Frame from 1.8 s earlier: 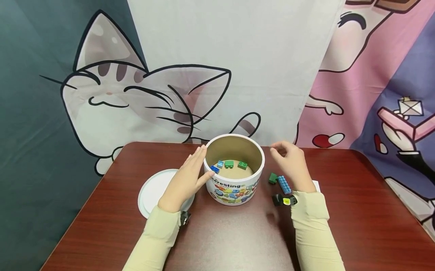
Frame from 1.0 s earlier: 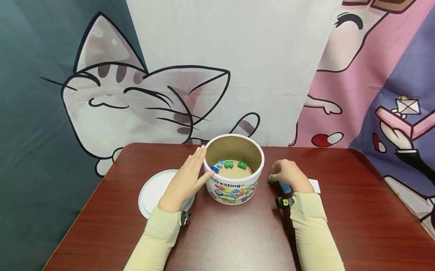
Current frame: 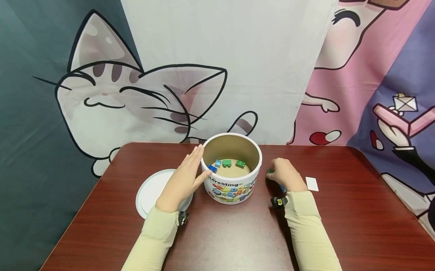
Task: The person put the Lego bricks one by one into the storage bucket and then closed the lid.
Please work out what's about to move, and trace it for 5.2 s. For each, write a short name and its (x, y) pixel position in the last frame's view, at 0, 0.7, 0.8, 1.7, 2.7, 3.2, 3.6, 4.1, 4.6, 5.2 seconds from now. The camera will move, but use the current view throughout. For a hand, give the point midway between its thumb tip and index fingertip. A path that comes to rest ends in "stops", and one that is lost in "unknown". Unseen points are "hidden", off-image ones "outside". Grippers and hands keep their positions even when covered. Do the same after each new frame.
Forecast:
green Lego brick: (270, 173) (269, 165) (269, 162) (268, 148) (238, 154) (247, 169) stops
right hand: (271, 175) (269, 164) (268, 163) (268, 150) (240, 152) (249, 148) (266, 150) (274, 167) (282, 179) (280, 179)

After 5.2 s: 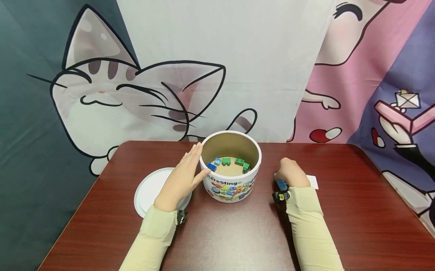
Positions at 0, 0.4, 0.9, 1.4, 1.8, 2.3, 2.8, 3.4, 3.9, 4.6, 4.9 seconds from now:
long light blue Lego brick: (281, 183) (279, 180) (276, 172) (273, 164) (270, 158) (271, 148) (264, 141) (243, 148) (229, 175) hidden hidden
right hand: (279, 178) (280, 176) (276, 166) (272, 158) (271, 151) (274, 142) (266, 136) (244, 143) (245, 145) (269, 151) (277, 157)

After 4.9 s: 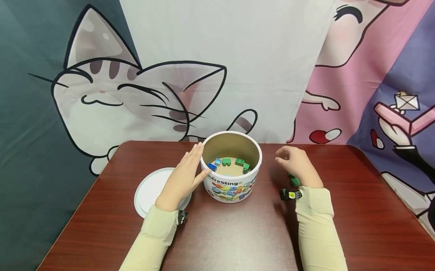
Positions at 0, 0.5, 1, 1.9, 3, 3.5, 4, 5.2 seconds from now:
green Lego brick: (293, 176) (293, 176) (293, 175) (289, 173) (273, 153) (266, 146) (251, 148) (238, 176)
right hand: (278, 158) (287, 167) (290, 172) (287, 168) (274, 149) (268, 143) (252, 145) (269, 141)

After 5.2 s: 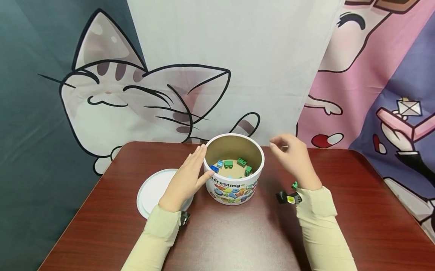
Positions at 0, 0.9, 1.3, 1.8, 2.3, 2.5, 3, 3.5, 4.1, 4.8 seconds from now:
green Lego brick: (295, 185) (295, 186) (296, 185) (296, 183) (290, 176) (287, 173) (282, 160) (271, 152) (246, 151) (230, 173)
right hand: (271, 144) (299, 187) (300, 190) (300, 188) (293, 181) (291, 177) (285, 164) (275, 155) (249, 154) (239, 151)

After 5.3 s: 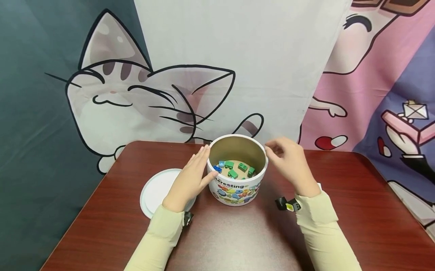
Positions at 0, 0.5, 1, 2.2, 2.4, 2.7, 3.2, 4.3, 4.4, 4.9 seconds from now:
white Lego brick: (319, 187) (319, 187) (319, 187) (319, 192) (318, 192) (313, 185) (304, 175) (282, 156) (279, 156) (265, 154)
right hand: (266, 148) (294, 161) (310, 177) (316, 188) (315, 188) (312, 186) (304, 173) (282, 155) (279, 155) (264, 153)

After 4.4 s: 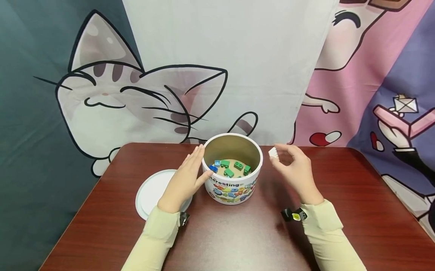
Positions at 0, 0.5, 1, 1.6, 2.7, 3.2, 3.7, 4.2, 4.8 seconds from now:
white Lego brick: (273, 154) (259, 152) (236, 148) (234, 172) stops
round white bucket lid: (161, 194) (161, 194) (161, 194) (161, 194) (161, 194) (166, 196) (169, 198) (172, 198) (172, 176)
right hand: (274, 152) (258, 151) (236, 148) (241, 146) (192, 219) (179, 225) (183, 222) (186, 217) (189, 189)

